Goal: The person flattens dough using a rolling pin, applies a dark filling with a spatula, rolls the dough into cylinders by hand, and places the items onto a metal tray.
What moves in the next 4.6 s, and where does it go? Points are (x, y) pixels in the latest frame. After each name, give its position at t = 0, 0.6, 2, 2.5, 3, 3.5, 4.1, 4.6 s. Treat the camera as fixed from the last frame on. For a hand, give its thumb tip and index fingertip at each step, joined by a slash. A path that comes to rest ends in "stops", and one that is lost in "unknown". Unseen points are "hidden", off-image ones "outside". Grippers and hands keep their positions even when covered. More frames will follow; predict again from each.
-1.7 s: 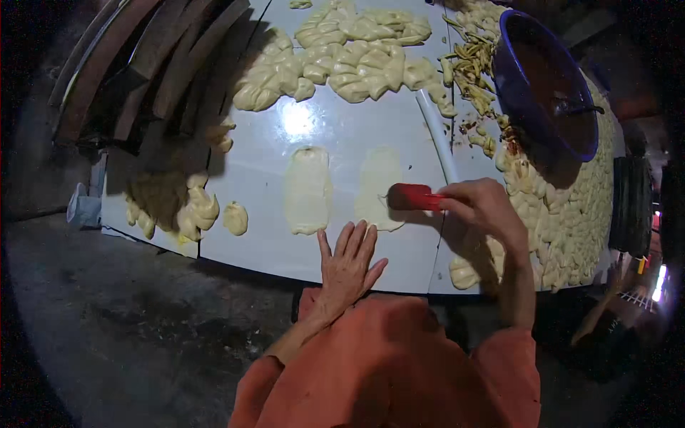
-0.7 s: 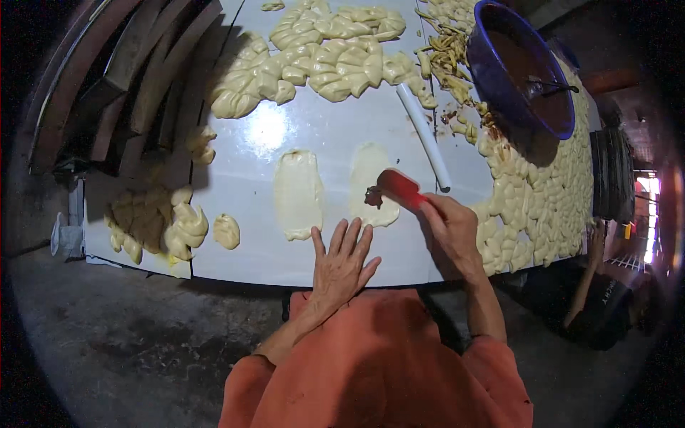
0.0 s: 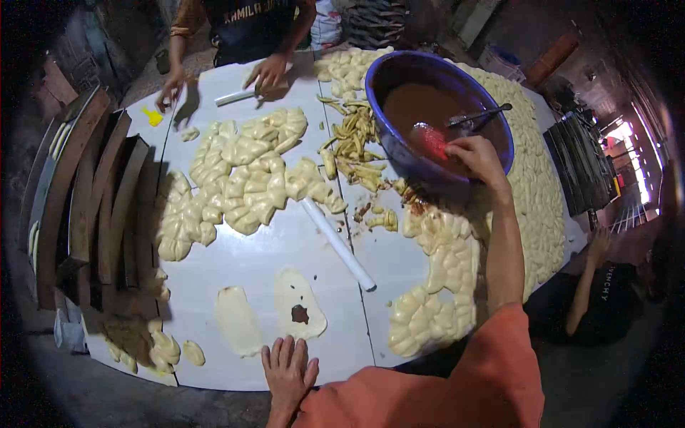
red spatula: (437, 143) (445, 161) (266, 338) (262, 324) (291, 320) (466, 179) (434, 222) (428, 230)
left hand: (315, 363)/(301, 343) (311, 363)/(298, 344) (275, 371)/(257, 348) (273, 370)/(256, 347) (271, 368)/(256, 346) (261, 368)/(247, 349) (259, 370)/(247, 352) (257, 374)/(245, 357)
right hand: (448, 153)/(452, 150) (453, 164)/(456, 165) (293, 350)/(285, 339) (284, 339)/(283, 330) (303, 334)/(305, 326) (477, 196)/(475, 181) (439, 233)/(443, 227) (382, 171)/(382, 163)

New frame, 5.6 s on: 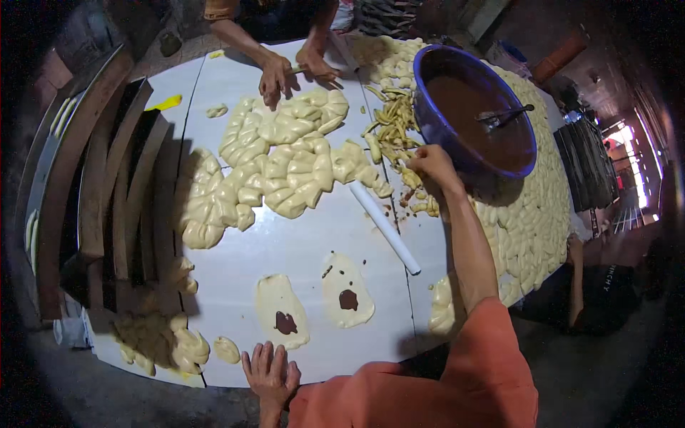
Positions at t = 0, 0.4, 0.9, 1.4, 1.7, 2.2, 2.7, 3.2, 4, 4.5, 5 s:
flat dough sheet for a roll: (346, 290) (346, 290) (346, 290) (346, 290) (346, 290) (344, 288) (344, 292) (342, 287) (340, 277) (338, 265) (334, 255)
yellow banana strip: (413, 160) (422, 179) (348, 301) (349, 303) (350, 302) (349, 300) hidden hidden hidden hidden hidden
left hand: (291, 365)/(280, 349) (290, 363)/(280, 347) (291, 358)/(280, 342) (336, 335)/(335, 324) (344, 328)/(345, 320) (334, 312)/(330, 309) (337, 312)/(337, 299) (327, 302)/(323, 292) (329, 290)/(327, 278) (327, 281)/(328, 271) (324, 265)/(323, 251)
right hand: (408, 166)/(414, 164) (425, 187)/(425, 182) (363, 308)/(355, 299) (367, 301)/(361, 294) (369, 305)/(365, 296) (373, 297)/(373, 292) (366, 303)/(362, 291) (361, 281)/(363, 271) (356, 282)/(355, 267) (354, 272)/(349, 256) (349, 258)/(344, 241)

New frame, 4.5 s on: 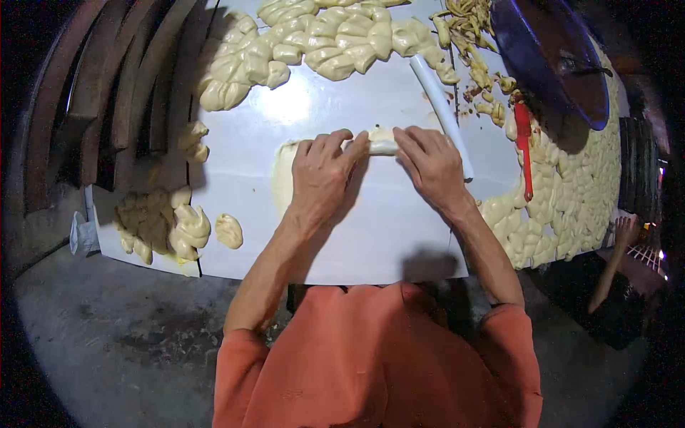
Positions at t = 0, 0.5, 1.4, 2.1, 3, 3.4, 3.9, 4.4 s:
flat dough sheet for a roll: (382, 144) (380, 131) (404, 185) stops
flat dough sheet for a roll: (285, 173) (285, 173) (285, 173) (285, 173) (285, 173) (285, 173) (285, 173) (294, 192)
yellow banana strip: hidden hidden hidden hidden (387, 129) (309, 215) (313, 212) hidden
left hand: (365, 162)/(369, 149) (365, 142)/(367, 125) (356, 208)/(359, 179) (273, 221)/(269, 207) (263, 224)/(258, 213) (292, 226)/(289, 212) (301, 242)/(298, 230) (278, 204)/(280, 196)
right hand: (398, 160)/(397, 139) (396, 142)/(394, 120) (464, 105)/(465, 99) (457, 48)/(461, 46) (409, 133)/(409, 127) (327, 218)/(325, 207) (335, 233)/(333, 221) (346, 192)/(347, 184)

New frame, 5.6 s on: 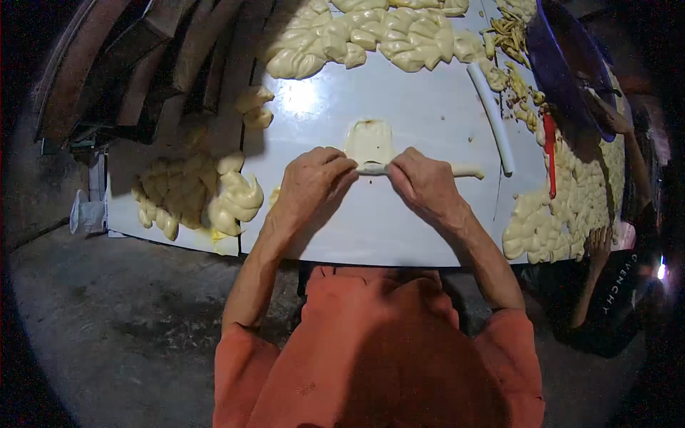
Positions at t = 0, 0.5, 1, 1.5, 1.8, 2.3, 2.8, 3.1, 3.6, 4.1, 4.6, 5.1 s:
flat dough sheet for a roll: (466, 170) (466, 170) (466, 170) (466, 170) (466, 170) (466, 170) (466, 170) (466, 170) (466, 170) (464, 168) (469, 175) (226, 90)
flat dough sheet for a roll: (370, 158) (372, 154) (374, 157) (371, 144) (372, 138) (371, 129) (373, 121) (441, 134) (460, 185) (453, 181) (462, 184) (283, 104)
left hand: (354, 177)/(352, 167) (348, 173)/(354, 157) (370, 168)/(367, 125) (346, 160)/(350, 146) (349, 156)/(358, 140) (353, 143)/(359, 126) (356, 125)/(356, 117) (416, 140)/(420, 128) (442, 194)/(444, 183) (426, 180)/(434, 166) (439, 182)/(439, 175) (197, 164)/(190, 124)
right hand: (389, 174)/(396, 169) (394, 172)/(394, 157) (376, 174)/(381, 127) (394, 157)/(397, 147) (393, 154)/(393, 134) (394, 141)/(387, 120) (396, 127)/(392, 116) (461, 142)/(457, 131) (476, 193)/(476, 180) (474, 184)/(473, 165) (479, 188)/(477, 175) (340, 89)/(307, 51)

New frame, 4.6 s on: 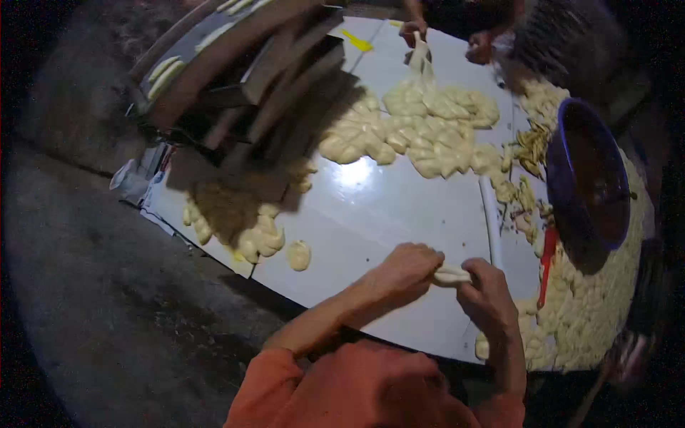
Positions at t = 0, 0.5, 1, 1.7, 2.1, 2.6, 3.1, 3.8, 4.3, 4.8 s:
flat dough sheet for a roll: (452, 271) (249, 167) (148, 52) (164, 58) (159, 59) stops
flat dough sheet for a roll: (449, 279) (284, 184) (154, 56) (172, 61) (166, 63) stops
left hand: (428, 273)/(430, 267) (248, 201)/(251, 177) (143, 69)/(144, 58) (161, 74)/(160, 63) (172, 83)/(167, 77) (163, 88)/(163, 80) (115, 139)/(115, 119) (183, 254)/(178, 233) (239, 254)/(242, 219) (245, 254)/(250, 224)
right hand: (462, 285)/(465, 273) (343, 185)/(328, 156) (174, 38)/(175, 34) (189, 45)/(183, 45) (193, 62)/(187, 64) (193, 53)/(183, 56) (261, 154)/(256, 139) (320, 292)/(328, 275) (381, 281)/(415, 257) (404, 280)/(437, 260)

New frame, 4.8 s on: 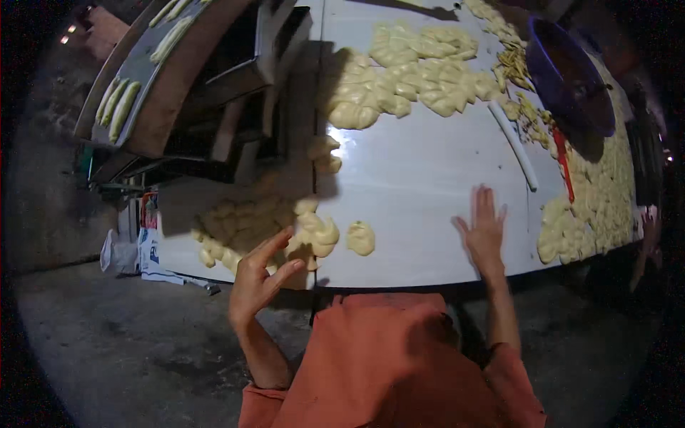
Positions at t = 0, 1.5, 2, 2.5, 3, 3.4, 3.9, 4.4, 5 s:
white rolling pin: (515, 144) (515, 144) (515, 144) (515, 144) (515, 144) (515, 144) (515, 144) (515, 144) (507, 133)
small lump of dough: (323, 148) (357, 138) (370, 165) (372, 170) (386, 173) (428, 188) (436, 224) (422, 225) (428, 220)
left hand: (303, 266)/(290, 232) (356, 149)/(349, 154) (361, 167)/(365, 159) (368, 177)/(371, 177) (363, 188)/(367, 168) (345, 186)/(338, 157) (419, 243)/(421, 216) (439, 268)/(424, 224) (438, 272)/(430, 234)
right hand: (454, 222)/(475, 192) (366, 123)/(355, 120) (380, 150)/(376, 151) (375, 173)/(373, 165) (372, 182)/(371, 180) (420, 204)/(419, 194) (442, 246)/(445, 205) (430, 260)/(428, 217) (512, 156)/(517, 140)

